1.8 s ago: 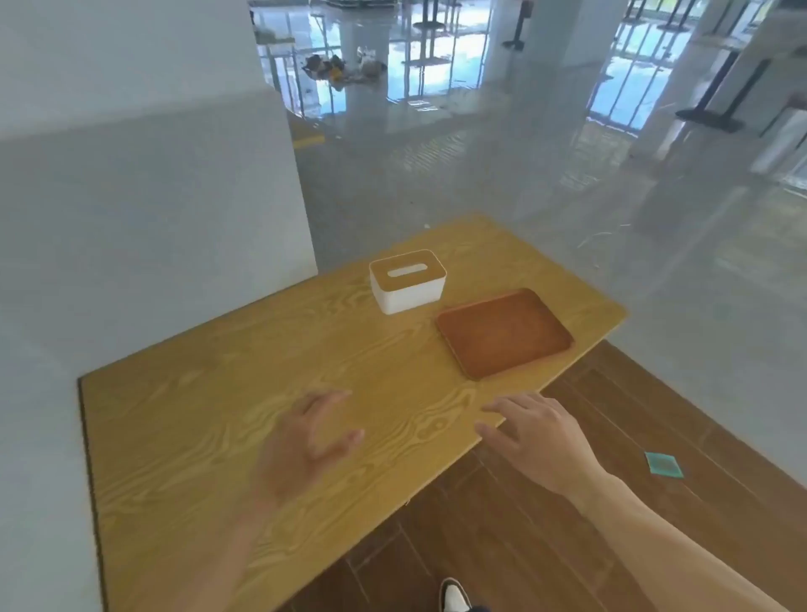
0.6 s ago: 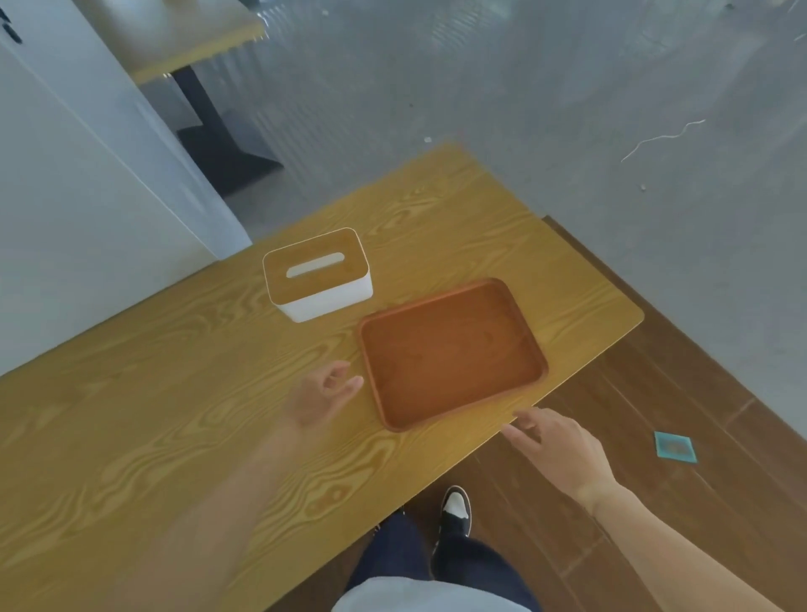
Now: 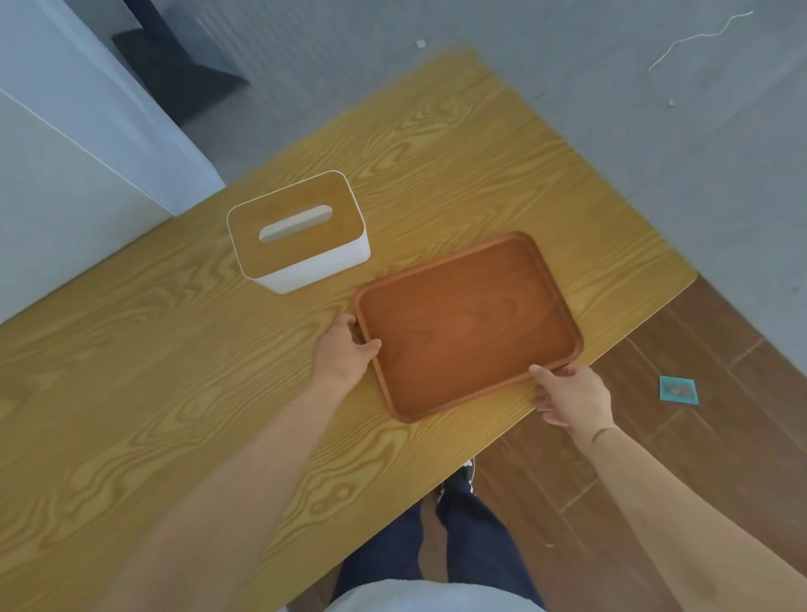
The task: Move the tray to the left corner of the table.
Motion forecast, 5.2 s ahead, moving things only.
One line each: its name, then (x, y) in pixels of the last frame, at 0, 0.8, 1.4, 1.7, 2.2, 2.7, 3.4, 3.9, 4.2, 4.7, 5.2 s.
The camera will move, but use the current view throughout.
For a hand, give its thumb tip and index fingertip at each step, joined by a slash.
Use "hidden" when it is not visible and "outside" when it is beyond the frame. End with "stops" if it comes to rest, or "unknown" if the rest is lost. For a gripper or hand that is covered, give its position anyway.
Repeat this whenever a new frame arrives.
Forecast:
brown wooden tray: (467, 326) (436, 345) (224, 452) (128, 509) (22, 479) (63, 405) (124, 321) stops
left hand: (378, 339)/(354, 322) (327, 383)/(308, 359) (88, 593)/(24, 578) outside outside outside (36, 360)/(17, 341) (35, 353)/(35, 343) (26, 374)/(9, 362) (89, 414)/(28, 393) (88, 411)/(35, 388)
right hand: (533, 367)/(546, 379) (516, 386)/(547, 361) (337, 448)/(357, 396) (243, 483)/(265, 424) (126, 476)/(158, 443) (142, 430)/(163, 418) (191, 341)/(210, 344) (186, 336)/(209, 345) (196, 333)/(221, 308) (204, 338)/(227, 279) (211, 329)/(230, 278)

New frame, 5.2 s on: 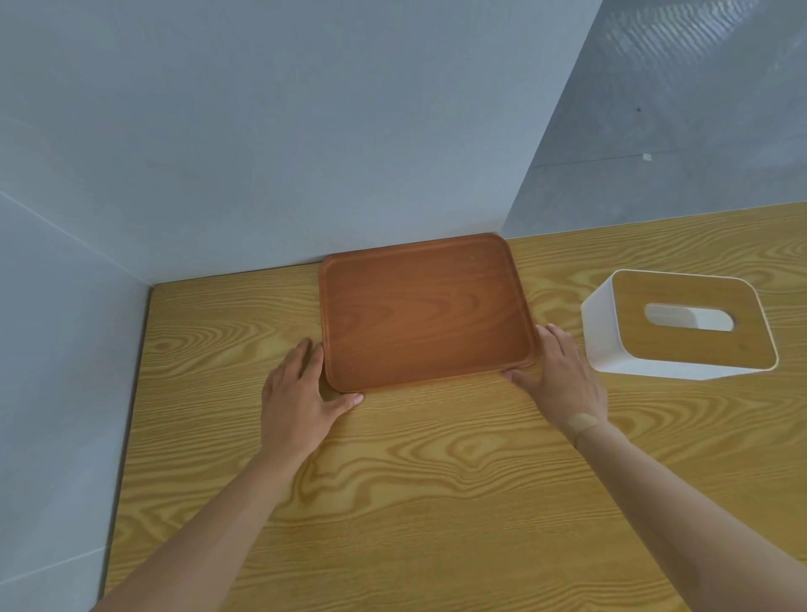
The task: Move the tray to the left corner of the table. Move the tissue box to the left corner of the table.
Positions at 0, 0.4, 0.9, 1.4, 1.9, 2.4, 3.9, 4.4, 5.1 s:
white tissue box with wooden lid: (680, 323) (680, 323) (680, 323) (680, 323) (680, 323) (680, 323) (668, 324) (704, 339) (582, 560)
left hand: (361, 391)/(316, 340) (363, 391)/(319, 340) (348, 422)/(311, 385) (406, 611)/(388, 492) (711, 601)/(659, 515) (804, 533)/(708, 445) (672, 371)/(661, 264) (707, 399)/(691, 274) outside/(503, 503)
right hand: (505, 369)/(542, 325) (507, 368)/(546, 323) (524, 403)/(539, 374) (623, 610)/(616, 569) outside outside (698, 373)/(707, 264) (745, 400)/(750, 269) outside/(575, 465)

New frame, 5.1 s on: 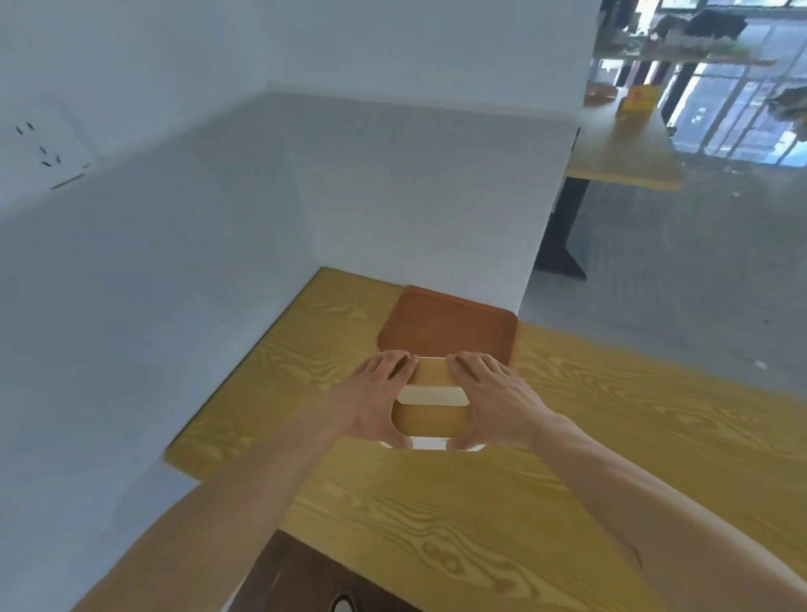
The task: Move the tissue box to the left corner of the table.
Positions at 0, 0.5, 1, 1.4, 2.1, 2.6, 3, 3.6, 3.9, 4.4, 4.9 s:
white tissue box with wooden lid: (432, 403) (258, 416) (256, 387) (298, 345) (325, 302) (329, 290) (327, 289) (325, 285) (326, 277) (328, 266) (330, 264)
left hand: (410, 445)/(411, 356) (234, 461)/(246, 370) (229, 419)/(255, 341) (273, 369)/(298, 306) (297, 319)/(326, 274) (302, 306)/(334, 266) (305, 306)/(329, 263) (310, 330)/(314, 290) (311, 323)/(315, 283) (313, 311)/(320, 272) (312, 309)/(322, 271)
right hand: (437, 446)/(445, 354) (259, 457)/(275, 365) (247, 422)/(281, 341) (290, 370)/(320, 307) (315, 319)/(344, 277) (320, 306)/(347, 269) (318, 305)/(345, 267) (318, 331)/(336, 302) (319, 321)/(336, 293) (320, 307)/(337, 278) (322, 308)/(338, 276)

